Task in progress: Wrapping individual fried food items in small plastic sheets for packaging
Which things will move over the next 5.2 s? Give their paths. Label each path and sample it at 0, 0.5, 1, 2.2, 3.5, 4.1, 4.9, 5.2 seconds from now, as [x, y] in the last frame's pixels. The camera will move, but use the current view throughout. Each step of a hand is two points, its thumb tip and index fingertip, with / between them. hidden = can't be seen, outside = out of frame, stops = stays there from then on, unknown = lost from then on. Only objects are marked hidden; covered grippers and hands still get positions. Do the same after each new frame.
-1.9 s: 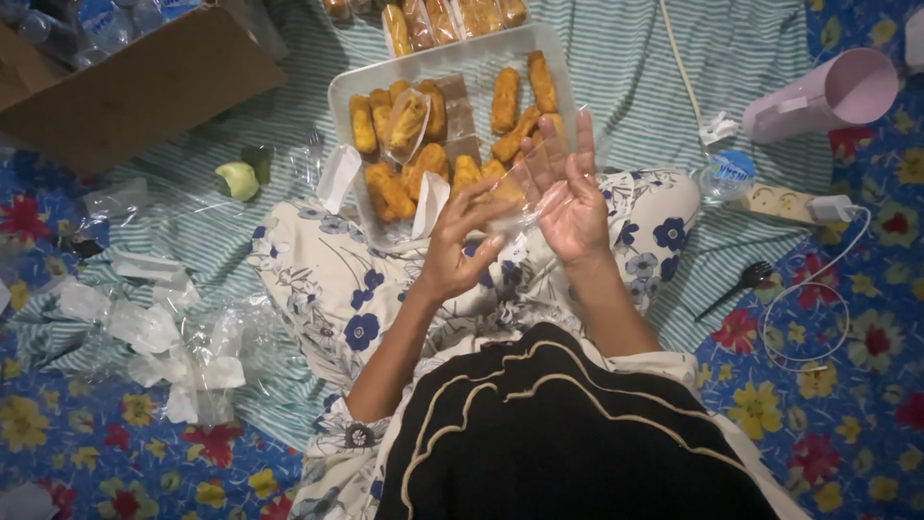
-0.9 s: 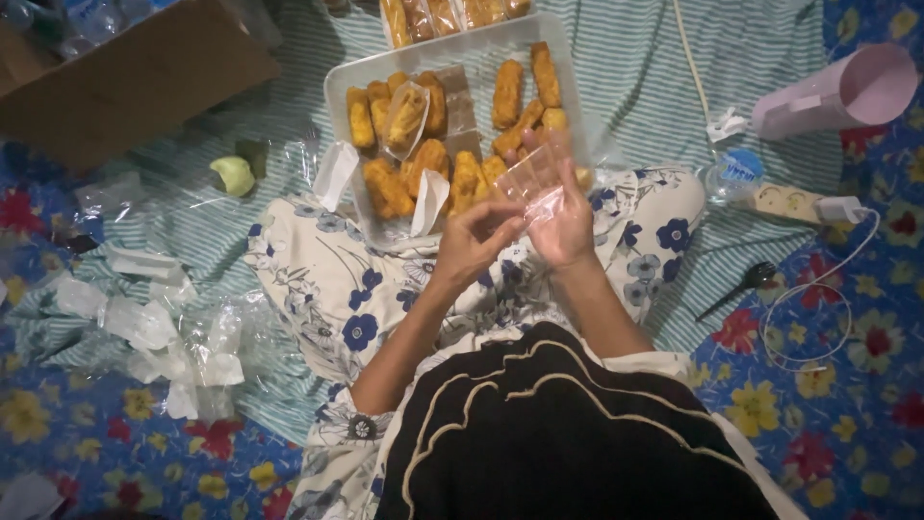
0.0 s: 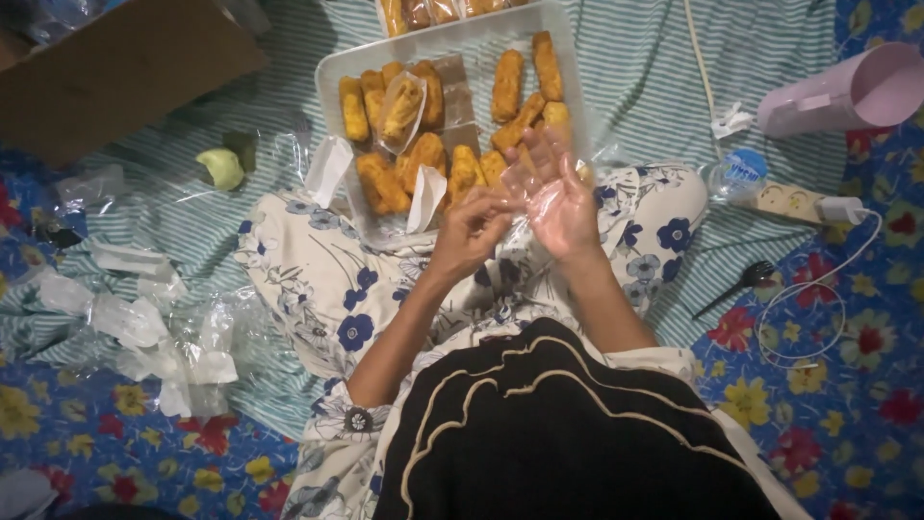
clear plastic bag: [557, 179] [556, 169] [564, 191] [600, 175] [594, 155] [585, 186] [579, 170] [573, 170]
fried snack in paper liner: [401, 111] [401, 111] [401, 111] [411, 93] [512, 228] [493, 245] [488, 252] [490, 294]
left hand: [510, 221]/[517, 209] [528, 233]/[528, 200] [519, 235]/[524, 216] [427, 126]/[392, 95] [507, 249]/[506, 214] [489, 263]/[487, 228] [487, 270]/[483, 232] [485, 304]/[506, 246]
right hand: [568, 154]/[548, 129] [566, 159]/[539, 138] [578, 156]/[552, 139] [605, 144]/[586, 126] [618, 142]/[592, 121] [608, 158]/[580, 135] [596, 162]/[570, 137] [593, 161]/[564, 140]

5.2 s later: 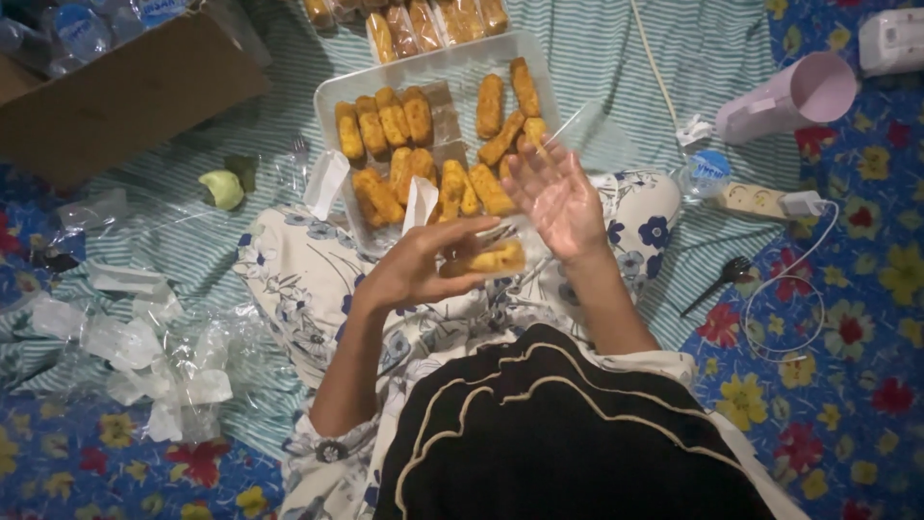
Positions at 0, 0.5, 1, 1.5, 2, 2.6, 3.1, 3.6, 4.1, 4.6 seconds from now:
clear plastic bag: [556, 162] [569, 177] [558, 167] [550, 175] [551, 167] [554, 150] [546, 148] [549, 137] [548, 120] [527, 129]
fried snack in paper liner: [487, 260] [493, 259] [483, 222] [489, 217] [500, 201] [519, 186] [508, 193] [515, 169] [523, 144] [514, 149]
left hand: [482, 280]/[499, 218] [486, 280]/[507, 231] [478, 244]/[486, 204] [491, 237]/[487, 199] [505, 219]/[492, 197] [504, 229]/[492, 199] [492, 235]/[487, 222] [494, 211]/[485, 202] [496, 189]/[485, 184] [494, 208]/[487, 192]
right hand: [573, 152]/[546, 134] [581, 152]/[555, 136] [575, 151]/[550, 135] [563, 154]/[539, 136] [540, 165]/[518, 142] [553, 151]/[530, 130] [539, 156]/[514, 134] [509, 177]/[497, 143] [497, 174]/[491, 127] [548, 131]/[515, 77]

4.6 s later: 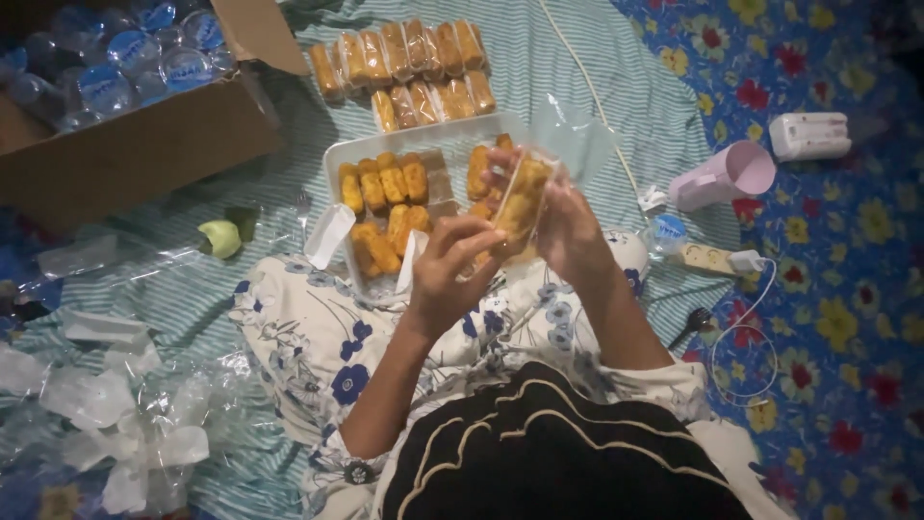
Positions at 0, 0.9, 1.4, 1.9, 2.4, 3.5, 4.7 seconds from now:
clear plastic bag: [534, 185] [540, 196] [528, 200] [527, 198] [545, 220] [554, 251] [535, 240]
fried snack in paper liner: [523, 201] [529, 208] [528, 199] [528, 194] [543, 211] [551, 249] [533, 239]
left hand: [505, 251]/[502, 236] [500, 249]/[486, 233] [499, 239]/[482, 220] [498, 234]/[485, 213] [496, 239]/[494, 230] [539, 231]/[538, 219] [518, 213]/[506, 218]
right hand: [551, 187]/[521, 144] [513, 214]/[515, 163] [496, 229]/[502, 181] [497, 225]/[500, 182] [528, 254]/[523, 231] [549, 273]/[528, 245] [557, 260]/[554, 249]

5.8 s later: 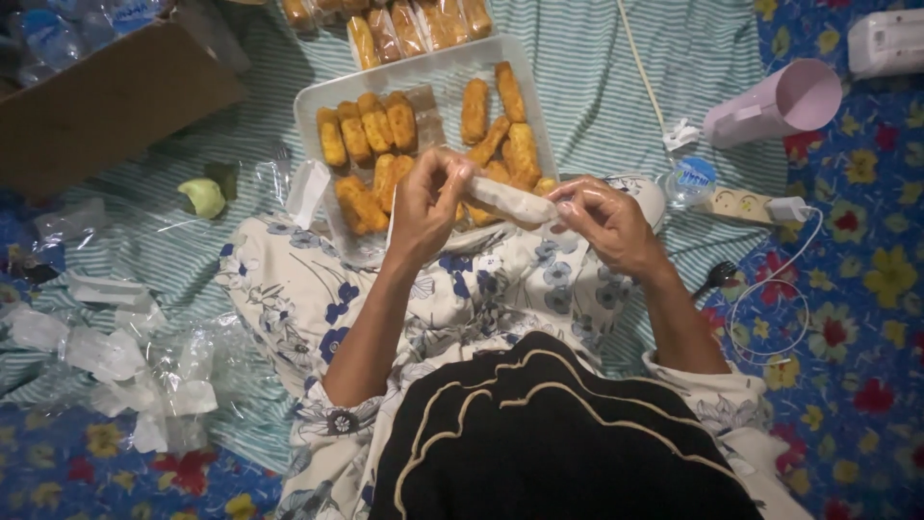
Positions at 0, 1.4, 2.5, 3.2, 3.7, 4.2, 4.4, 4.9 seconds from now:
clear plastic bag: [513, 202] [512, 215] [474, 201] [501, 236] [544, 170] [532, 142] [522, 138] [528, 135]
fried snack in paper liner: [510, 201] [511, 214] [463, 197] [501, 235] [548, 162] [537, 136] [534, 133] [535, 129]
left hand: [467, 167]/[458, 179] [494, 234]/[472, 193] [459, 220]/[440, 190] [499, 249]/[495, 206] [467, 209]/[449, 171] [466, 196]/[461, 172] [496, 202]/[491, 164] [487, 195]/[482, 170]
right hand: [557, 210]/[562, 231] [559, 211]/[547, 216] [561, 183]/[549, 174] [503, 271]/[481, 219] [557, 169]/[536, 156] [550, 142]/[526, 128] [543, 143]/[507, 131] [541, 141]/[534, 130]

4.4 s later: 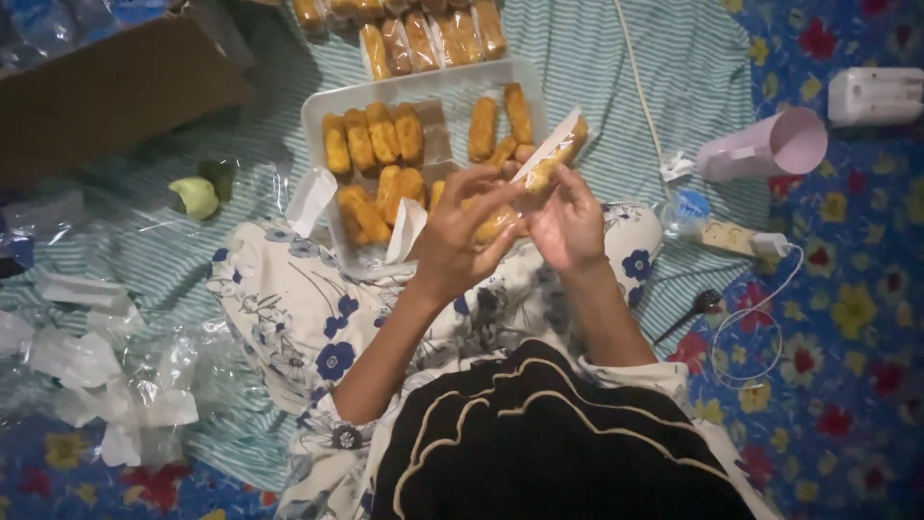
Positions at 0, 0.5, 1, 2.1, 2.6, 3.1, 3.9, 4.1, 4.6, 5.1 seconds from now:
clear plastic bag: [546, 160] [549, 157] [556, 175] [574, 189] [574, 175] [569, 167] [567, 182] [571, 189] [576, 197] [578, 188]
fried snack in paper liner: [553, 155] [556, 151] [560, 168] [580, 185] [584, 168] [578, 162] [572, 177] [577, 184] [582, 193] [585, 182]
left hand: [520, 223]/[521, 186] [514, 216]/[511, 192] [528, 222]/[522, 214] [527, 231]/[516, 232] [503, 223]/[485, 191] [478, 200]/[476, 198] [528, 228]/[519, 204] [527, 228]/[528, 216] [524, 235]/[535, 241] [519, 248]/[527, 256]
right hand: [562, 165]/[526, 150] [561, 163]/[556, 152] [563, 178]/[561, 167] [534, 220]/[584, 177] [542, 204]/[587, 161] [537, 198]/[580, 152] [527, 217]/[574, 176] [529, 222]/[579, 183] [529, 226]/[581, 191] [532, 209]/[581, 177]

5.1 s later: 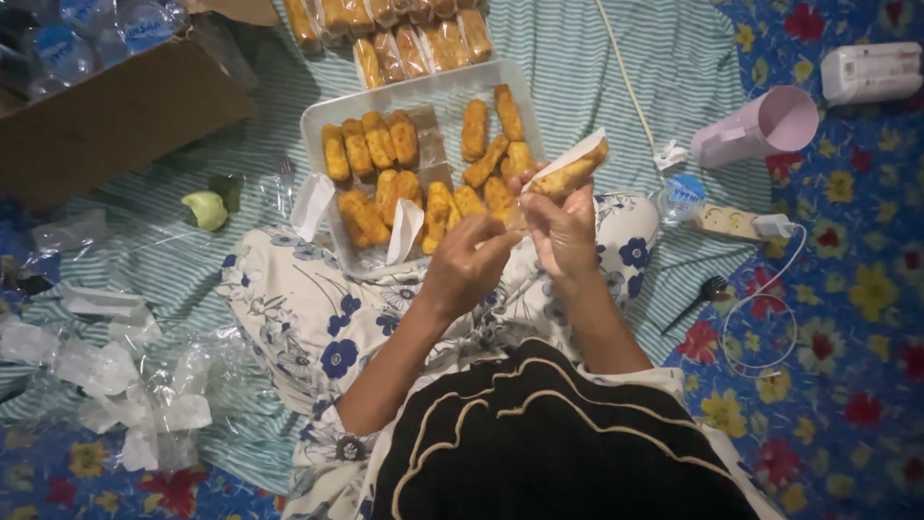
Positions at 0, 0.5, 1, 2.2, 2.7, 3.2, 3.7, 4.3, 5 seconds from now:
clear plastic bag: [560, 173] [552, 166] [549, 168] [478, 243] [477, 253] [467, 259] [482, 244] [476, 262] [476, 274]
fried snack in paper liner: [567, 168] [557, 162] [554, 162] [478, 242] [477, 253] [467, 259] [482, 244] [476, 262] [476, 274]
left hand: [507, 235]/[515, 242] [518, 213]/[513, 211] [505, 243]/[498, 240] [486, 243]/[464, 198] [463, 219]/[453, 200] [465, 219]/[454, 199] [456, 217]/[458, 196] [427, 213]/[431, 201] [447, 229]/[447, 226]
right hand: [518, 197]/[564, 164] [509, 195]/[555, 159] [507, 205]/[556, 159] [488, 305]/[482, 226] [478, 310]/[477, 227] [477, 313]/[459, 237] [487, 298]/[475, 220] [482, 318]/[462, 225] [483, 333]/[458, 241]

